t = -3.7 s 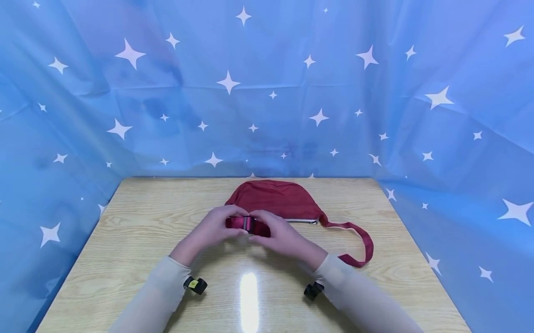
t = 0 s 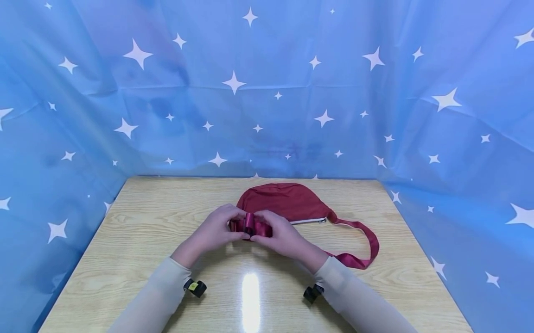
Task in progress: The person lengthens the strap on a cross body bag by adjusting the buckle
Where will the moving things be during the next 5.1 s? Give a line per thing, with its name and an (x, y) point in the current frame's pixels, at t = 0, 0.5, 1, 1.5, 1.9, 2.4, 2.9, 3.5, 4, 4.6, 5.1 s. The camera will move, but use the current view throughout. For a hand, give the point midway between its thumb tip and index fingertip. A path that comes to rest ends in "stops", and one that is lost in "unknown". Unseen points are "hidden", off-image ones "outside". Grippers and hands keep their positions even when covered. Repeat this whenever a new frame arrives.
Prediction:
right hand: (258, 228) (253, 224) (263, 216) (258, 229) (256, 227) (262, 223) (253, 226) (266, 217) (289, 239) (286, 244) (305, 237)

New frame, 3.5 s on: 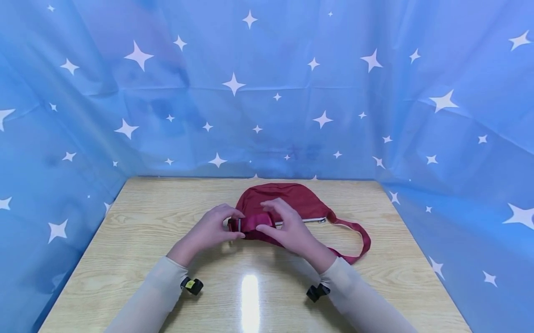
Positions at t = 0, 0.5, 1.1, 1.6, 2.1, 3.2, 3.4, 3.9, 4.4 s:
right hand: (265, 217) (288, 239) (285, 245) (304, 237) (294, 239) (293, 236) (291, 236) (263, 232) (268, 230)

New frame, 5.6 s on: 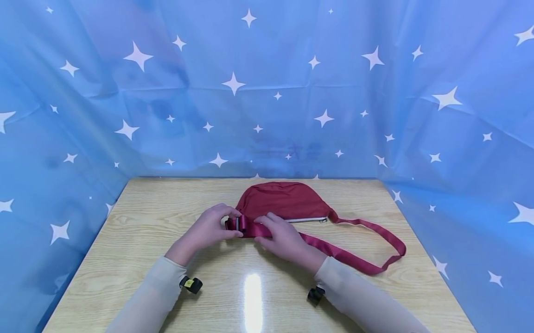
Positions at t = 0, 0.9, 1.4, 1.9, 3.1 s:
left hand: (247, 227) (248, 227) (249, 226) (243, 228) (231, 230)
right hand: (261, 231) (269, 230) (250, 227) (247, 226) (271, 235)

